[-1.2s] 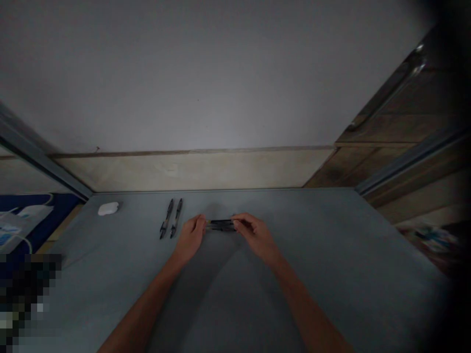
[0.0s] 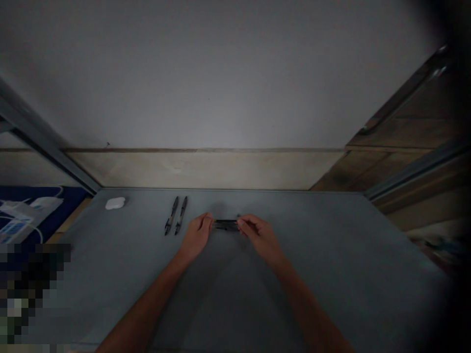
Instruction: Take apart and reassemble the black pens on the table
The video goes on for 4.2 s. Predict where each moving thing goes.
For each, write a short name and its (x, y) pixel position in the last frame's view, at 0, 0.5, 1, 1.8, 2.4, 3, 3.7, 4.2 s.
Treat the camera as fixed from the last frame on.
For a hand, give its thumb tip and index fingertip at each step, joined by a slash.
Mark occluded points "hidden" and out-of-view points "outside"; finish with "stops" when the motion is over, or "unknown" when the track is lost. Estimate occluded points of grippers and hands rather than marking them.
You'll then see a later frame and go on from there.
left hand: (210, 213)/(210, 228) (211, 214)/(211, 228) (211, 213)/(211, 227) (210, 213)/(211, 228) (219, 221)/(219, 233) (232, 237)/(226, 237) (223, 226)/(223, 224) (228, 231)/(226, 231)
right hand: (239, 220)/(236, 225) (238, 220)/(236, 222) (237, 220)/(235, 226) (239, 218)/(236, 231) (242, 215)/(242, 230) (230, 228)/(233, 247) (246, 219)/(248, 220) (246, 214)/(244, 213)

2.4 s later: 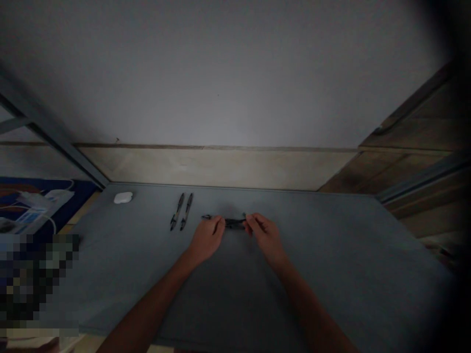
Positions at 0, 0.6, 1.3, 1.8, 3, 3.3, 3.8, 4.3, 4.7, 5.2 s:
black retractable pen: (231, 222) (231, 229) (231, 224) (234, 227) (234, 225) (233, 226) (229, 235) (233, 229) stops
left hand: (224, 219)/(224, 231) (237, 235)/(231, 235) (228, 224)/(228, 222) (233, 229)/(231, 229) (232, 229)/(233, 226) (231, 231)/(231, 227) (230, 241)/(234, 228) (234, 231)/(231, 233) stops
right hand: (248, 214)/(248, 228) (236, 226)/(238, 245) (251, 218)/(253, 219) (252, 213)/(249, 212) (246, 218)/(243, 215) (243, 219)/(240, 217) (230, 233)/(229, 232) (237, 227)/(235, 236) (237, 225)/(242, 242) (237, 225)/(239, 236)

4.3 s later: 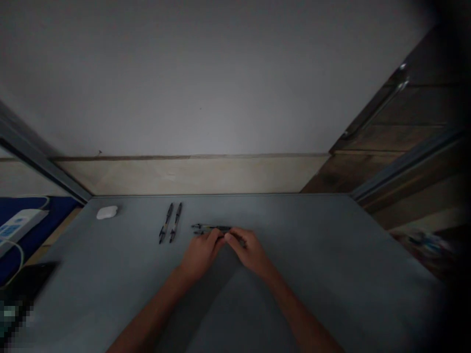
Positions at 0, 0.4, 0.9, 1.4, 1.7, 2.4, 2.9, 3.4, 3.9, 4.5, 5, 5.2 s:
black retractable pen: (223, 236) (224, 238) (223, 236) (225, 236) (224, 230) (223, 222) (243, 234) (259, 231) stops
left hand: (223, 238)/(221, 241) (226, 243)/(224, 241) (224, 240)/(223, 238) (227, 245)/(227, 239) (221, 231)/(220, 246) (209, 218)/(209, 227) (233, 241)/(226, 266) (229, 245)/(223, 251) stops
right hand: (226, 234)/(225, 244) (226, 232)/(232, 249) (226, 232)/(229, 244) (226, 232)/(229, 248) (230, 228)/(228, 247) (249, 217)/(233, 218) (259, 214)/(251, 230) (282, 213)/(276, 229) (276, 214)/(273, 229) (280, 214)/(274, 229) (281, 219)/(277, 230) (281, 220)/(276, 230)

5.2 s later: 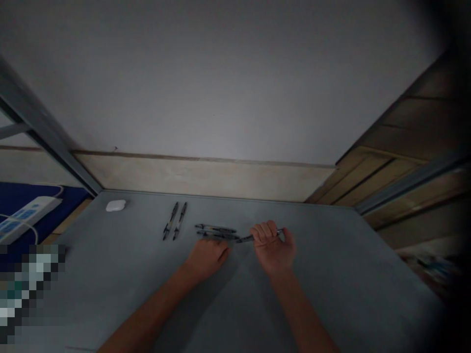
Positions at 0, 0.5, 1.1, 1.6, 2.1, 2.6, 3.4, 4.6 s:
black retractable pen: (259, 236) (260, 235) (258, 238) (257, 238) (257, 238) (257, 239) (252, 239) (216, 225)
left hand: (230, 249)/(224, 252) (230, 250)/(225, 253) (230, 249)/(225, 251) (230, 249)/(225, 253) (229, 250)/(225, 252) (229, 250)/(224, 252) (221, 231)/(224, 242) (216, 222)/(217, 223)
right hand: (283, 227)/(277, 237) (283, 227)/(278, 236) (280, 225)/(276, 237) (281, 224)/(276, 236) (278, 224)/(275, 236) (279, 223)/(275, 237) (273, 217)/(266, 230) (222, 241)/(219, 246)

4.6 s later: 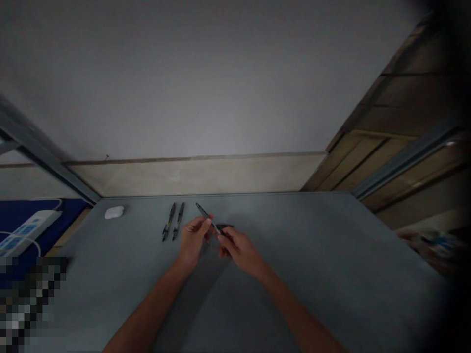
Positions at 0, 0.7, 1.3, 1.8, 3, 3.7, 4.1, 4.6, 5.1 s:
black retractable pen: (211, 222) (170, 209) (174, 212) (176, 220) stops
left hand: (211, 219)/(213, 219) (173, 209)/(170, 212) (177, 211)/(173, 211) (210, 227)/(210, 221) (220, 233)/(219, 231) (222, 235)/(219, 229) (222, 237)/(219, 234) stops
right hand: (218, 237)/(217, 242) (228, 226)/(224, 233) (225, 233)/(224, 232) (228, 234)/(225, 235) (227, 234)/(220, 230) (230, 226)/(227, 237) (229, 227)/(227, 236) (227, 230)/(222, 233) (228, 230)/(225, 239)

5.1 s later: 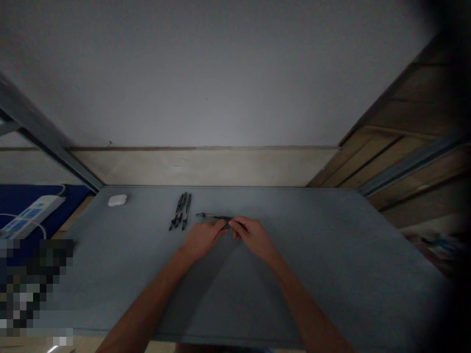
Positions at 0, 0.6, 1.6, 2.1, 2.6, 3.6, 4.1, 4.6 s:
black retractable pen: (227, 227) (216, 219) (225, 223) (220, 218) stops
left hand: (227, 231)/(224, 225) (220, 218)/(210, 226) (225, 227)/(226, 222) (213, 212)/(211, 223) unknown
right hand: (232, 222)/(228, 231) (246, 211)/(242, 210) (230, 221)/(232, 232) (239, 214)/(238, 224) (238, 215)/(237, 224) (237, 215)/(237, 226) (238, 214)/(238, 228) (235, 221)/(233, 218)

